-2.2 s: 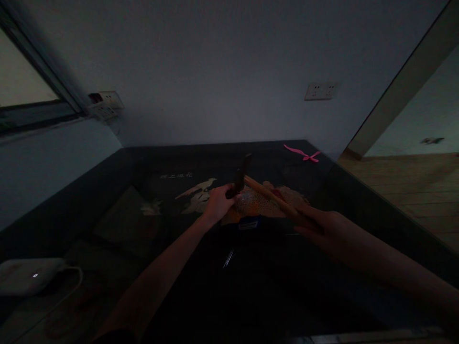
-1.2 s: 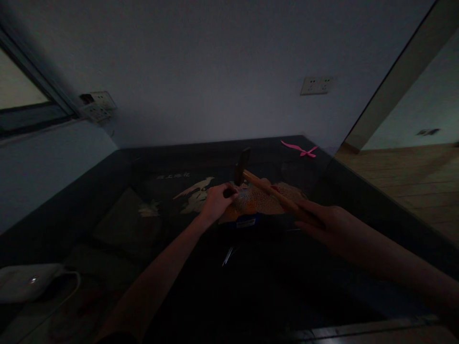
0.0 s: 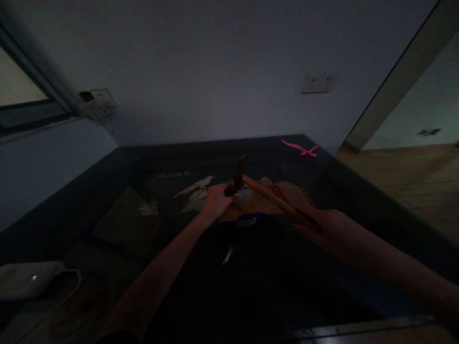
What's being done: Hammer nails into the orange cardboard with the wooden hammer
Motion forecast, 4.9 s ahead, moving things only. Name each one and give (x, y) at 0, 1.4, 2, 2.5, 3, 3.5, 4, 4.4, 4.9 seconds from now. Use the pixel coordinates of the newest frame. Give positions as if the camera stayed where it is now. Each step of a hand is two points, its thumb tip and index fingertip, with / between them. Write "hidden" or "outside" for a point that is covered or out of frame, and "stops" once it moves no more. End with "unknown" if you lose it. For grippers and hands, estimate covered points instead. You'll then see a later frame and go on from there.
wooden-handled hammer: (272, 196) (273, 196) (273, 197) (271, 196) (268, 198) (271, 198) (271, 196) (272, 197) (283, 198)
right hand: (299, 225)/(287, 218) (300, 226)/(290, 219) (299, 227)/(289, 219) (297, 225)/(284, 214) (295, 225)/(285, 218) (297, 226)/(286, 216) (297, 226)/(286, 215) (296, 228)/(286, 220) (304, 237)/(294, 227)

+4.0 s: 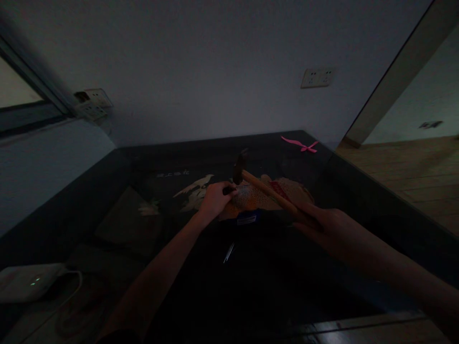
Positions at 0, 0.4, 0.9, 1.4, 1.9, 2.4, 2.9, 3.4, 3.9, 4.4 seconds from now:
wooden-handled hammer: (271, 193) (272, 194) (283, 195) (299, 205) (297, 208) (296, 210) (291, 209) (277, 189) (272, 194) (273, 193)
left hand: (235, 192)/(237, 190) (236, 192)/(237, 190) (234, 194)/(236, 190) (260, 238)/(262, 237) (261, 245)/(264, 243) (239, 182)/(239, 181) (239, 190)/(239, 189) stops
right hand: (297, 223)/(287, 213) (296, 225)/(287, 217) (304, 234)/(294, 224) (299, 237)/(293, 228) (298, 241)/(293, 231) (298, 239)/(291, 230) (296, 239)/(289, 229) (299, 223)/(288, 213) stops

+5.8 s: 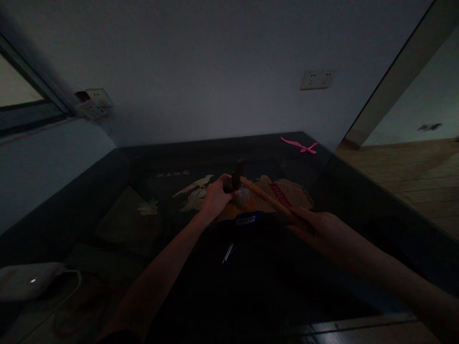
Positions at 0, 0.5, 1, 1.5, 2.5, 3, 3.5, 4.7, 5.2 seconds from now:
wooden-handled hammer: (268, 198) (270, 195) (268, 199) (270, 195) (271, 198) (275, 197) (289, 208) (305, 213) (304, 212)
small metal nail: (229, 253) (229, 253) (229, 253) (229, 253) (229, 253) (229, 253) (229, 253) (256, 217) (243, 187)
left hand: (238, 193)/(235, 183) (239, 192)/(236, 183) (239, 193)/(236, 183) (236, 194)/(235, 184) (234, 193)/(234, 183) (231, 193)/(234, 183) (233, 191)/(234, 178) (248, 221)/(252, 218) (241, 187)/(241, 187)
right hand: (295, 226)/(286, 219) (297, 227)/(286, 214) (296, 227)/(286, 217) (295, 226)/(285, 217) (292, 230)/(287, 230) (295, 231)/(288, 229) (301, 242)/(293, 233) (304, 240)/(299, 231) (303, 241)/(298, 232)

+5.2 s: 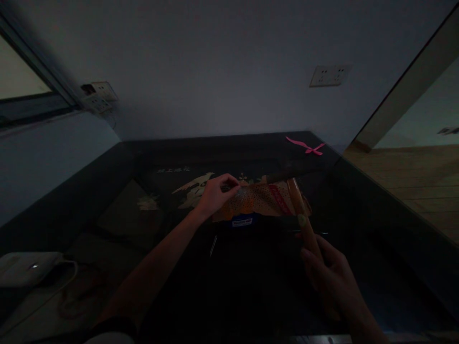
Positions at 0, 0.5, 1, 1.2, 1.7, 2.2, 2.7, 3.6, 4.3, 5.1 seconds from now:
wooden-handled hammer: (303, 218) (301, 219) (281, 205) (272, 198) (278, 195) (278, 194) (271, 201) (275, 199) (274, 200) (305, 224)

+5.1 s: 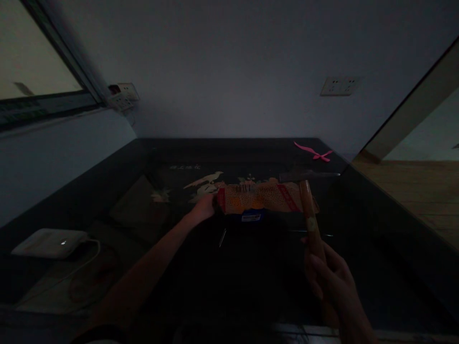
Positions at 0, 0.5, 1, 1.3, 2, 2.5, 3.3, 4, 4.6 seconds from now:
wooden-handled hammer: (311, 221) (308, 227) (307, 227) (305, 226) (304, 227) (304, 228) (306, 192) (295, 190) (291, 196)
small metal nail: hidden hidden (205, 181) (241, 171) (257, 184) (255, 184) (254, 189) stops
right hand: (305, 252)/(300, 242) (303, 257)/(298, 246) (303, 255)/(296, 246) (303, 254)/(296, 245) (301, 255)/(294, 248) (300, 254)/(294, 246) (316, 231)/(310, 226) (314, 226)/(307, 219) (312, 229)/(305, 223)

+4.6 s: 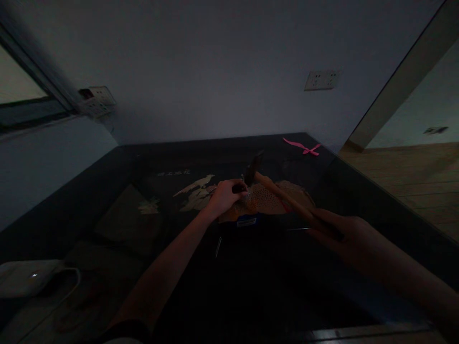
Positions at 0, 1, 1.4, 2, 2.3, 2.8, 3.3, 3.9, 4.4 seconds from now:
wooden-handled hammer: (285, 198) (287, 198) (285, 198) (266, 201) (266, 201) (270, 199) (286, 197) (304, 219) (311, 220)
left hand: (245, 193)/(248, 192) (246, 193)/(248, 192) (240, 195)/(242, 182) (234, 193)/(235, 190) (234, 194)/(235, 191) (235, 193)/(236, 191) (235, 195)/(236, 192) (206, 236)/(202, 241) (216, 241)/(216, 244)
right hand: (309, 231)/(302, 225) (311, 234)/(304, 230) (309, 235)/(305, 234) (284, 233)/(281, 233) (284, 234)/(279, 230) (285, 233)/(282, 231) (298, 236)/(291, 222) (305, 252)/(302, 240) (308, 254)/(304, 240)

